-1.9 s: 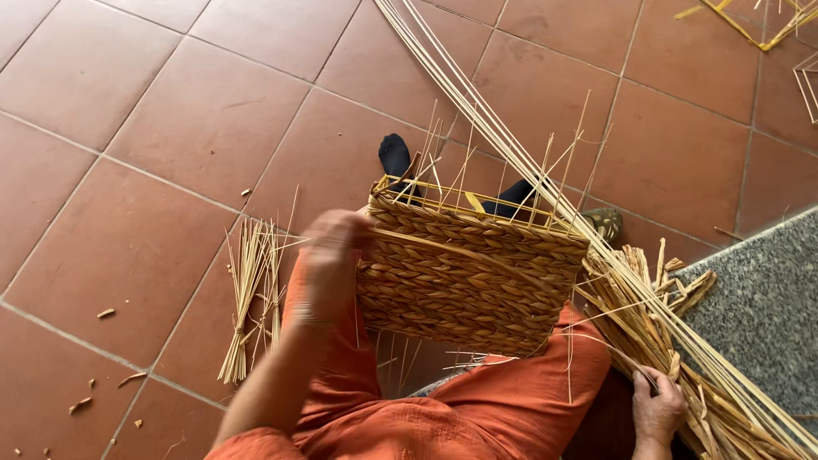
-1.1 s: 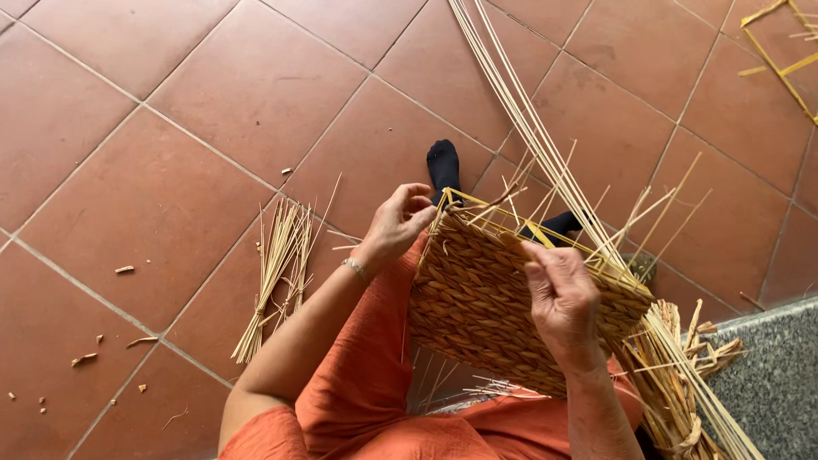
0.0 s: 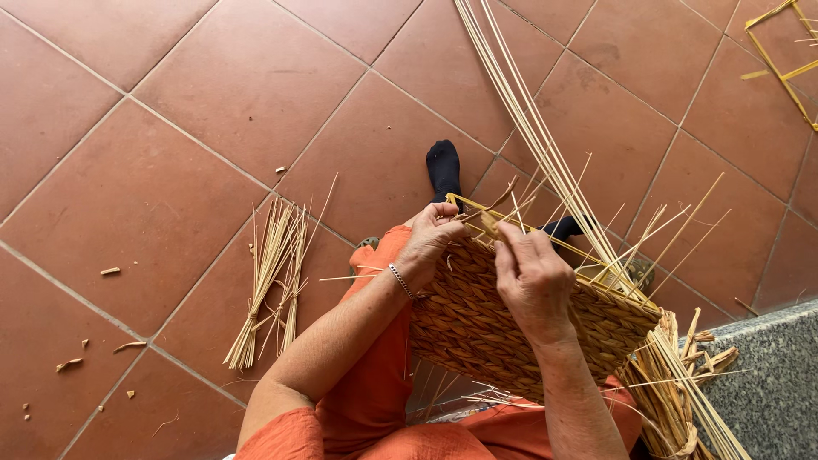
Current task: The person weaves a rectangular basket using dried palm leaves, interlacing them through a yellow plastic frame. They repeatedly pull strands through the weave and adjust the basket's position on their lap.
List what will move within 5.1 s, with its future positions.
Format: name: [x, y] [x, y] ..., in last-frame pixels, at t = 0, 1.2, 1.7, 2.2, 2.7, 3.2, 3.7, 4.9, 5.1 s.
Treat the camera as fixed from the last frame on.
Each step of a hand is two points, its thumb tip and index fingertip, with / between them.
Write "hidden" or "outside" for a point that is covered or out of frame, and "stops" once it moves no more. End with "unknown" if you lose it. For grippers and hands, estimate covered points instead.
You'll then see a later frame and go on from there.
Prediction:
dried palm leaf strand: [496, 230] [472, 221] [479, 230] [479, 228] [487, 228] [455, 217] [445, 215] [459, 232] [459, 231]
left hand: [466, 227]/[458, 209] [465, 227]/[459, 208] [454, 220]/[459, 206] [461, 226]/[458, 200] [416, 202]/[411, 191] [301, 155]/[306, 153] [440, 215]/[429, 208] [464, 233]/[474, 233] [461, 229]/[468, 231]
right hand: [499, 244]/[502, 227] [475, 228]/[481, 226] [484, 226]/[486, 220] [484, 230]/[488, 223] [490, 241]/[491, 226] [487, 234]/[494, 231] [481, 239]/[490, 221] [489, 233]/[489, 218] [486, 234]/[483, 225]

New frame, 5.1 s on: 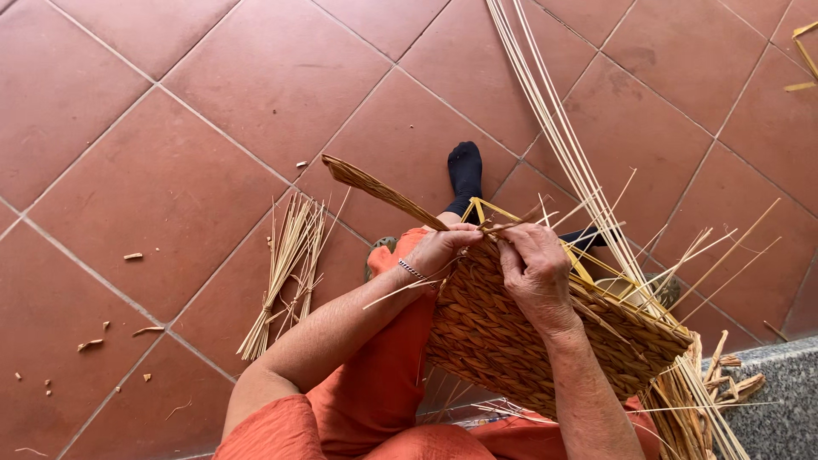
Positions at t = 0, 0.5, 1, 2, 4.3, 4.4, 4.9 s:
woven rectangular basket with yellow frame: [550, 322] [547, 321] [546, 318] [545, 325] [569, 344] [566, 338] [519, 319]
dried palm leaf strand: [476, 235] [475, 231] [492, 231] [501, 259] [500, 262] [494, 259] [516, 254]
bunch of long thin pale reeds: [603, 220] [603, 220] [603, 220] [603, 220] [560, 233] [600, 178] [583, 170]
left hand: [479, 233]/[486, 236] [464, 225]/[468, 229] [488, 238]/[498, 216] [493, 251]/[497, 235] [495, 235]/[490, 238] [493, 234]/[488, 236] [517, 233]/[513, 233]
right hand: [501, 239]/[499, 230] [494, 238]/[496, 235] [506, 249]/[509, 241] [509, 250]/[525, 236] [682, 221]/[698, 212] [657, 211]/[671, 201] [537, 170]/[548, 159]

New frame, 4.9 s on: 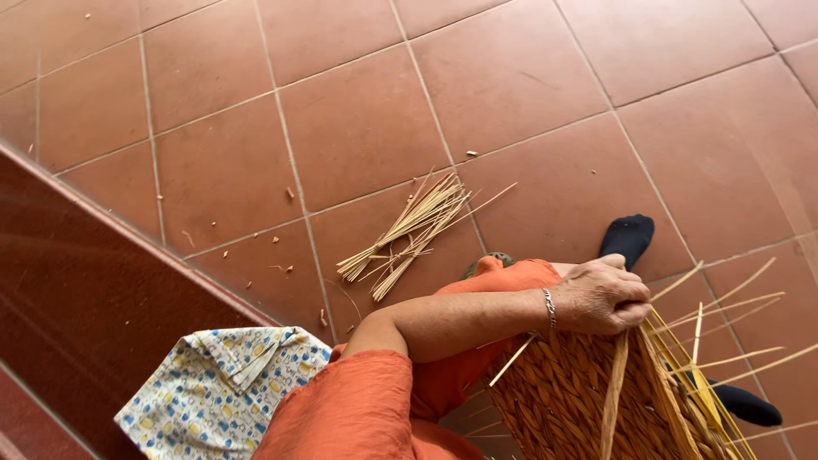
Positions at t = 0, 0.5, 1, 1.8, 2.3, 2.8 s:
woven rectangular basket with yellow frame: [601, 396] [600, 377] [588, 368] [596, 404] [620, 414] [628, 425]
dried palm leaf strand: [631, 332] [629, 315] [637, 324] [607, 304] [633, 342] [639, 348]
bunch of long thin pale reeds: [752, 291] [732, 273] [705, 233] [703, 344] stops
left hand: [643, 313]/[639, 310] [643, 308]/[646, 301] [653, 320]/[645, 319] [622, 297]/[632, 267] [621, 308]/[622, 311] [632, 339]/[635, 328]
right hand: [691, 265]/[712, 260] [684, 263]/[705, 260] [666, 263]/[687, 261] [630, 417]/[674, 412] [653, 376]/[663, 370] [689, 367]/[681, 371]

